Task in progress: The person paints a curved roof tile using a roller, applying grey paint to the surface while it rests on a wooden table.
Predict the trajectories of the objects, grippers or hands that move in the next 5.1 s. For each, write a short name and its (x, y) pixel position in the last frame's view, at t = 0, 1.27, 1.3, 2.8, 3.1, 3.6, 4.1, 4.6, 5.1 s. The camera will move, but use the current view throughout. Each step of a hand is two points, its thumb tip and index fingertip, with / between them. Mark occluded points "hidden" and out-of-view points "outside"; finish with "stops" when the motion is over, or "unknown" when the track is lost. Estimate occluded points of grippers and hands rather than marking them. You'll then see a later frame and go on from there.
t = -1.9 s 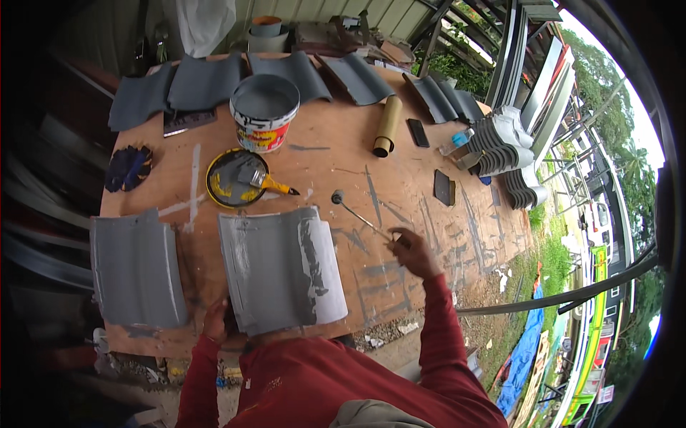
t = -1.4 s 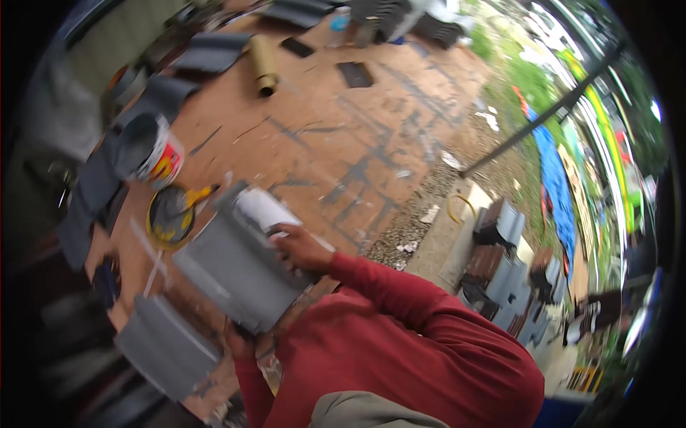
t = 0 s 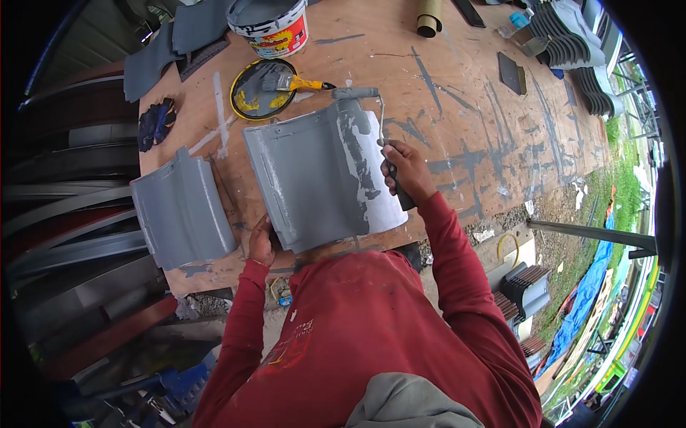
small paint roller with wire handle: (382, 131) (392, 213) (387, 202) (374, 149) (412, 218) (417, 206) (398, 214) (405, 188) (398, 192)
left hand: (268, 217)/(278, 208) (270, 216)/(280, 208) (271, 216)/(281, 208) (272, 224)/(286, 221) (285, 251)/(296, 245) (302, 254)/(301, 247) (294, 247)/(295, 241) stops
right hand: (389, 152)/(379, 149) (402, 240)/(402, 235) (396, 231)/(396, 227) (372, 173)/(370, 175) (422, 247)/(417, 243) (435, 236)/(424, 233) (428, 229)/(423, 223) (436, 193)/(436, 189) (430, 193)/(430, 191)

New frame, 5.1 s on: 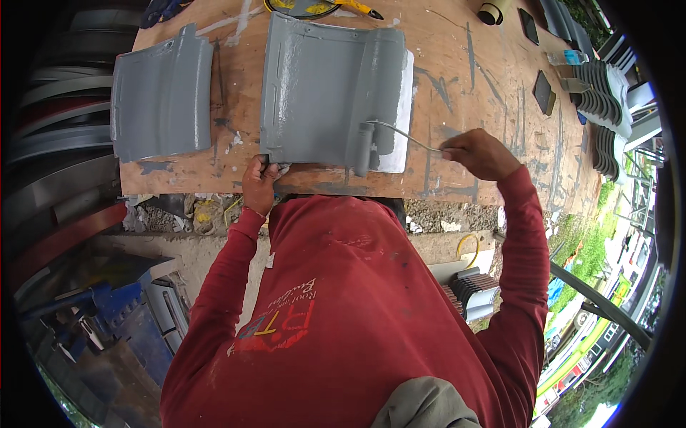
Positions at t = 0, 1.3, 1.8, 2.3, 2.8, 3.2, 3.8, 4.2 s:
small paint roller with wire handle: (413, 140) (433, 188) (431, 181) (436, 177) (432, 189) (439, 200) (436, 185) (427, 110)
curved grey roof tile: (336, 95) (329, 95) (319, 92) (317, 93) (319, 90) (321, 90) (298, 99) (272, 102)
left hand: (276, 162)/(275, 161) (259, 165)/(259, 164) (258, 167)/(265, 158) (255, 168)/(261, 158) (243, 158)/(243, 160) (249, 151)/(244, 155) (241, 165)/(231, 169) (228, 169)/(224, 172)
right hand: (447, 153)/(446, 153) (435, 219)/(427, 208) (438, 213)/(425, 205) (444, 212)/(430, 204) (433, 223)/(422, 218) (440, 235)/(427, 224) (450, 214)/(435, 212) (434, 138)/(431, 153)

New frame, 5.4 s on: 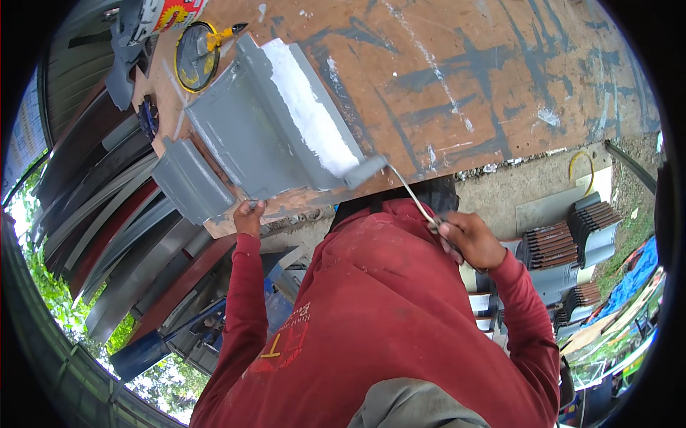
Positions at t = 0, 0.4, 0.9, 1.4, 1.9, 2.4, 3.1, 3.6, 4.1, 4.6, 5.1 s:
small paint roller with wire handle: (413, 196) (394, 179) (431, 176) (416, 153) (386, 159) (356, 176) (385, 163) (400, 203) (412, 205) (341, 75) (407, 194)
left hand: (261, 202)/(260, 203) (262, 198)/(261, 200) (265, 194)/(263, 195) (266, 194)/(264, 195) (267, 193)/(266, 194) (271, 192)/(270, 191) (273, 193)/(271, 193) (268, 194)/(267, 195) (269, 193)/(269, 194) (272, 196)/(270, 197) (270, 197)/(268, 200)
right hand: (441, 223)/(433, 233) (424, 218)/(413, 219) (461, 216)/(454, 209) (461, 180)/(454, 165) (439, 182)/(432, 168) (407, 198)/(402, 186) (438, 200)/(439, 188) (420, 242)/(410, 246) (424, 244)/(420, 246) (365, 97)/(373, 117) (426, 229)/(426, 240)

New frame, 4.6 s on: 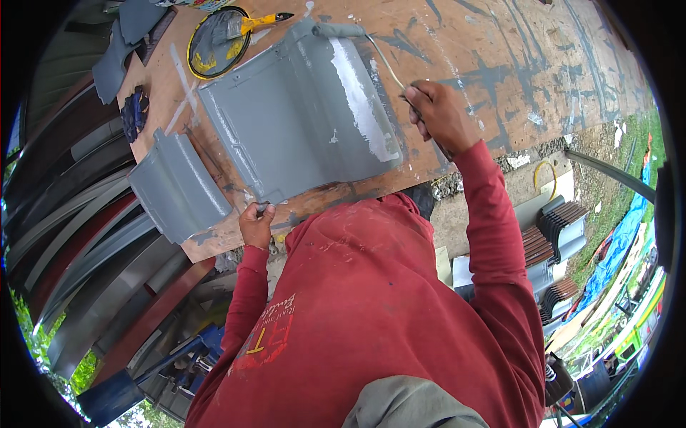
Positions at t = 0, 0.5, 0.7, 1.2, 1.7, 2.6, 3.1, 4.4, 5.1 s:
small paint roller with wire handle: (390, 71) (433, 185) (437, 190) (375, 58) (397, 101) (387, 88) (387, 84) (423, 191) (425, 182)
right hand: (411, 91)/(413, 110) (456, 214)/(454, 227) (460, 222)/(456, 231) (392, 82)/(399, 98) (417, 130)/(420, 150) (406, 122)/(410, 129) (403, 122)/(411, 136) (428, 228)/(430, 221) (427, 223)/(427, 214)

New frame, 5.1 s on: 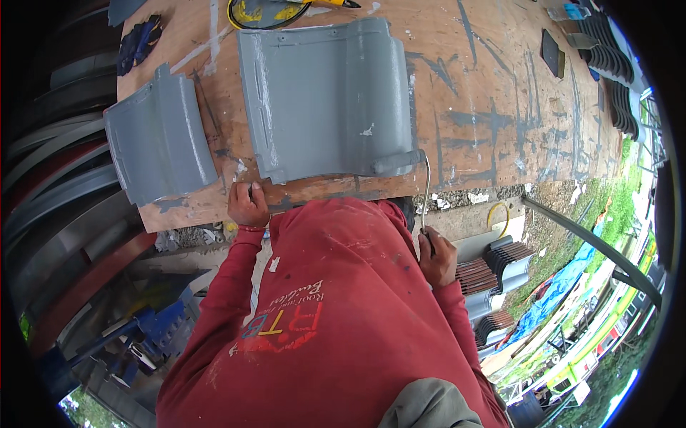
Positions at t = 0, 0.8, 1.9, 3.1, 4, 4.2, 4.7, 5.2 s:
small paint roller with wire handle: (427, 195) (434, 153) (410, 121) (360, 101) (319, 52) (370, 48) (358, 33) (399, 24)
right hand: (422, 232)/(422, 223) (455, 196)/(456, 188) (454, 152)/(457, 153) (407, 107)/(410, 102) (355, 48)/(374, 47) (405, 48)/(420, 48) (390, 26)/(418, 25) (427, 18)/(452, 23)

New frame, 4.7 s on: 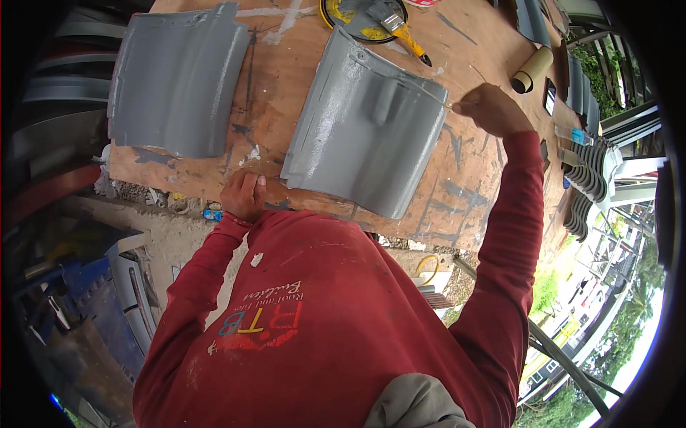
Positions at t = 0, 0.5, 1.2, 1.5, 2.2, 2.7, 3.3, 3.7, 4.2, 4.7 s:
small paint roller with wire handle: (426, 92) (459, 104) (422, 67) (446, 82) (421, 89) (479, 115) (470, 68) (443, 40) (405, 29) (473, 217)
curved grey roof tile: (364, 126) (364, 126) (364, 126) (364, 126) (364, 126) (364, 126) (360, 126) (340, 123) (296, 110) (297, 106)
left hand: (260, 178)/(256, 180) (259, 179)/(255, 181) (259, 179)/(255, 181) (258, 179)/(254, 181) (257, 178)/(252, 180) (253, 176)/(250, 175) (249, 183)/(269, 182) (235, 190)/(260, 188) (191, 186)/(215, 177) (220, 197)/(215, 184)
right hand: (455, 105)/(472, 114) (483, 114)/(496, 126) (452, 81)/(469, 97) (471, 91)/(490, 107) (464, 107)/(479, 127) (486, 146)/(485, 149) (450, 82)/(442, 83) (420, 64)/(418, 72) (386, 57)/(384, 62) (450, 214)/(437, 211)

